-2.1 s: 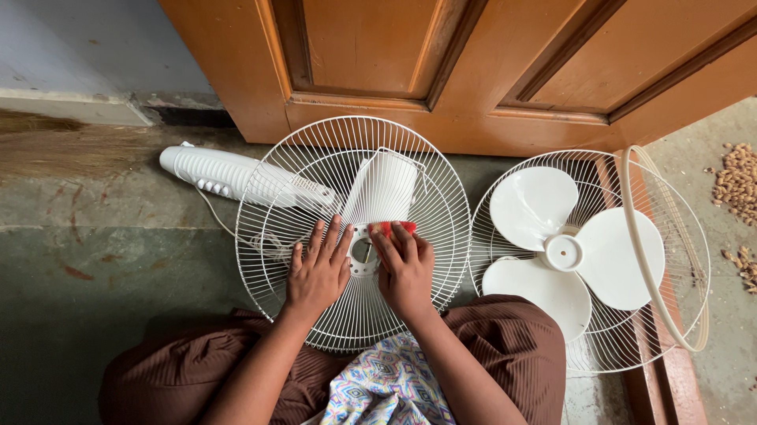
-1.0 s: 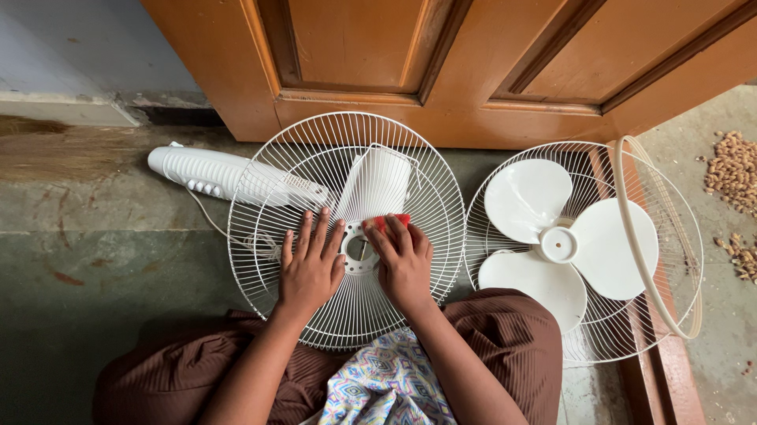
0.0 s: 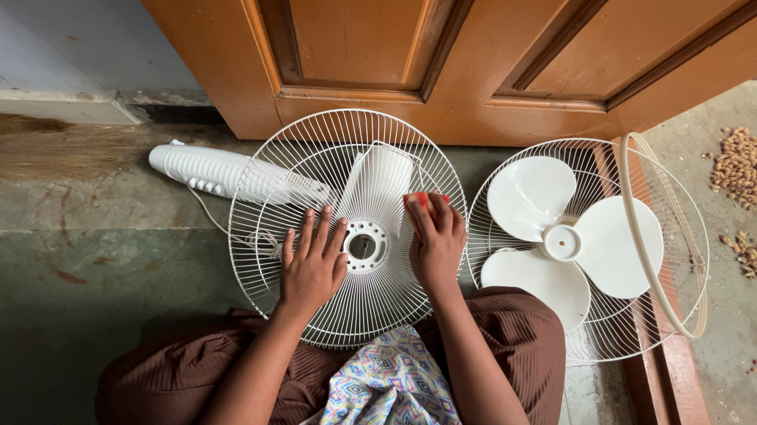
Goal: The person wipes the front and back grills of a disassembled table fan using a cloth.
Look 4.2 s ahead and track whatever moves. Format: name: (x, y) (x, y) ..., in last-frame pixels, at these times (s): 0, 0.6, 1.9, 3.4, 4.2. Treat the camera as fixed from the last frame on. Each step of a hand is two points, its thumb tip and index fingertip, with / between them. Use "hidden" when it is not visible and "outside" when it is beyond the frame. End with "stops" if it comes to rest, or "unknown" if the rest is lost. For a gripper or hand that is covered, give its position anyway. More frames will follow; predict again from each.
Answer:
red cloth: (428, 202) (438, 200) (398, 229) (406, 228) (401, 232)
right hand: (423, 229)/(413, 200) (434, 225)/(434, 196) (394, 261)/(378, 231) (404, 257)/(386, 233) (397, 262)/(379, 239)

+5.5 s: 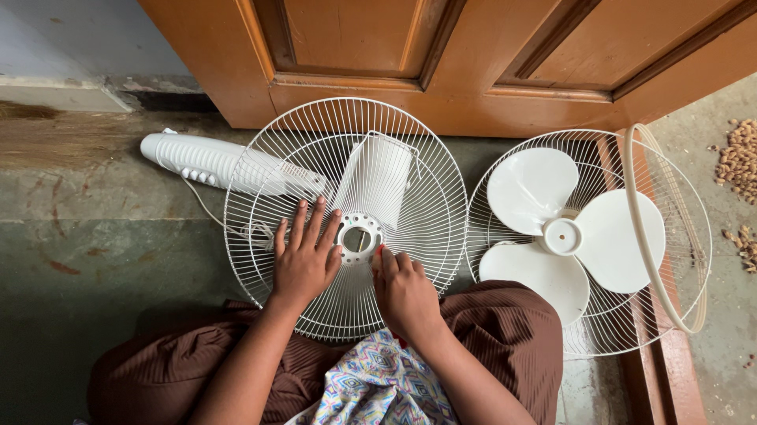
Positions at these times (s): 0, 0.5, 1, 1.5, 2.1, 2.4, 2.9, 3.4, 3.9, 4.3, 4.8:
red cloth: (381, 251) (374, 259) (364, 263) (358, 263) (355, 261) (354, 262) (354, 258) (347, 257) (340, 255) (347, 259) (308, 223)
left hand: (338, 246)/(337, 212) (338, 246)/(337, 211) (337, 245)/(337, 211) (334, 247)/(334, 211) (331, 250)/(334, 212) (329, 252)/(334, 212) (329, 248)/(334, 212) (360, 280)/(338, 245) (352, 278)/(325, 236) (349, 272)/(340, 232) (314, 236)/(293, 197)
right hand: (377, 274)/(387, 248) (371, 282)/(379, 257) (369, 295)/(367, 257) (364, 293)/(359, 256) (353, 294)/(346, 257) (353, 291)/(343, 256) (348, 286)/(337, 258) (343, 284)/(348, 252) (326, 310)/(349, 271) (362, 279)/(374, 241) (385, 238)/(420, 204)

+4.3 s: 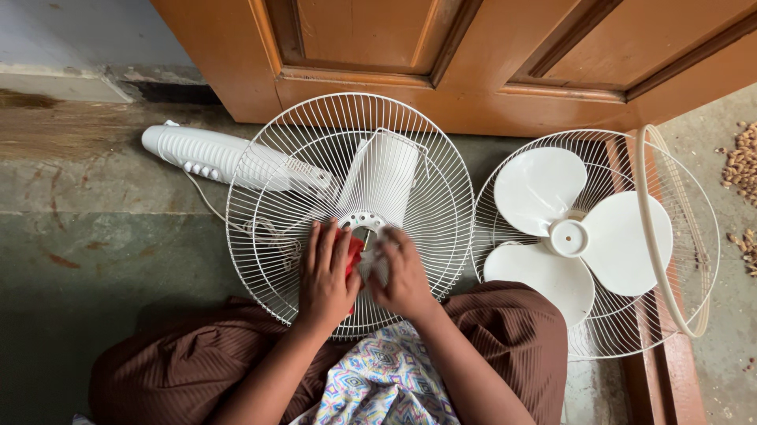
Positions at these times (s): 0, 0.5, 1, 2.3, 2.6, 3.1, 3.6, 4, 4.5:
red cloth: (351, 256) (313, 220) (335, 234) (290, 199) (262, 205) (247, 211) (235, 212) (258, 213) (280, 215)
left hand: (354, 269)/(345, 229) (318, 233)/(298, 193) (339, 250)/(330, 214) (296, 214)/(278, 176) (270, 205)/(241, 173) (251, 207)/(220, 181) (245, 210)/(209, 189) (275, 212)/(235, 187) (297, 219)/(263, 188)
right hand: (367, 277)/(380, 239) (390, 235)/(427, 202) unknown

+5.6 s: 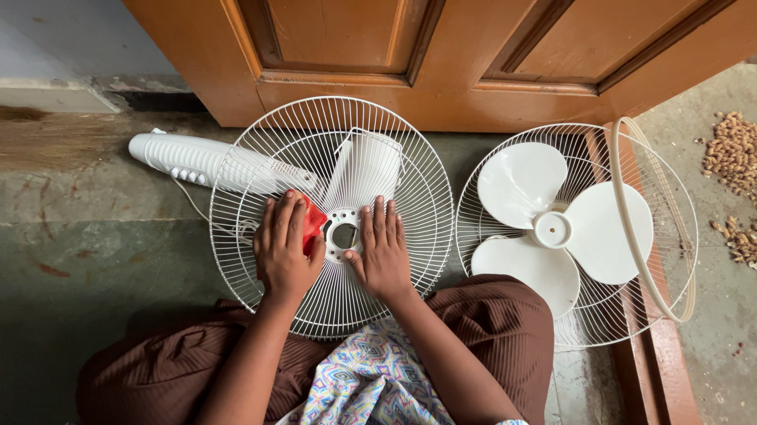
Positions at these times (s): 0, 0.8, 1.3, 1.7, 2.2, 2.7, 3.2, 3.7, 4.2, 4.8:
red cloth: (310, 222) (339, 241) (343, 223) (345, 226) (344, 223) (355, 224) (367, 231) (367, 213) (396, 193) (414, 195)
left hand: (318, 234)/(300, 200) (345, 265)/(333, 219) (332, 237)/(317, 197) (330, 235)/(319, 197) (337, 242)/(315, 197) stops
right hand: (346, 249)/(370, 206) (325, 276)/(344, 219) (328, 267)/(336, 221) (316, 277)/(336, 218) (336, 264)/(335, 216) (365, 254)/(358, 230) (362, 256)/(375, 229) (366, 231)/(370, 209) (395, 206)/(404, 188) (410, 204)/(419, 187)

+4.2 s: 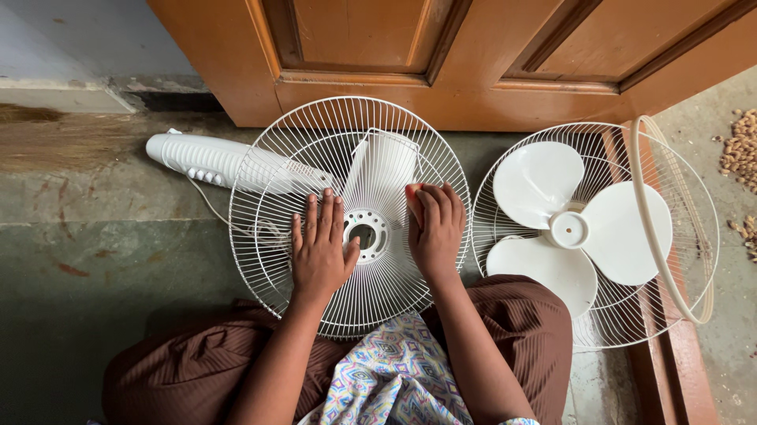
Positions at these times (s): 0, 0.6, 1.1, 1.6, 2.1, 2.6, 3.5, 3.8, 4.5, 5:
red cloth: (414, 195) (433, 197) (446, 196) (459, 196) (466, 194) (473, 197) (472, 197) (464, 198) (439, 201) (406, 220)
right hand: (412, 208)/(422, 190) (428, 205)/(438, 189) (439, 201)/(452, 186) (454, 197)/(467, 185) (461, 194)/(473, 181) (474, 192)/(479, 185) (470, 196)/(480, 184) (458, 199)/(474, 184) (431, 219)/(449, 192) (390, 242)/(391, 208)

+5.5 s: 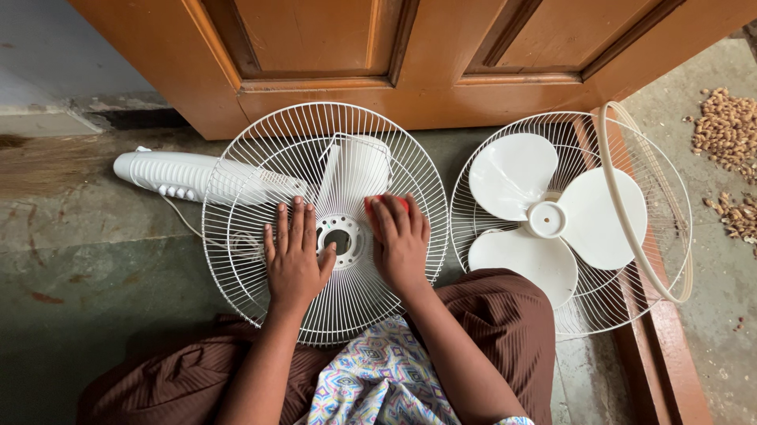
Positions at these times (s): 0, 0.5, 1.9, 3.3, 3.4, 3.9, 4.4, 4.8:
red cloth: (388, 209) (419, 193) (390, 213) (428, 229) (432, 227) (439, 225) (447, 235) (420, 246)
left hand: (331, 244)/(307, 205) (331, 243)/(307, 204) (330, 244)/(306, 205) (330, 243)/(307, 205) (330, 242)/(306, 204) (329, 242)/(306, 204) (332, 242)/(307, 204) (315, 240)/(297, 208)
right hand: (379, 228)/(379, 199) (417, 209)/(427, 178) (381, 236)/(376, 205) (434, 237)/(427, 239) (437, 235)/(431, 235) (442, 227)/(442, 225) (430, 253)/(438, 221) (400, 267)/(395, 234)

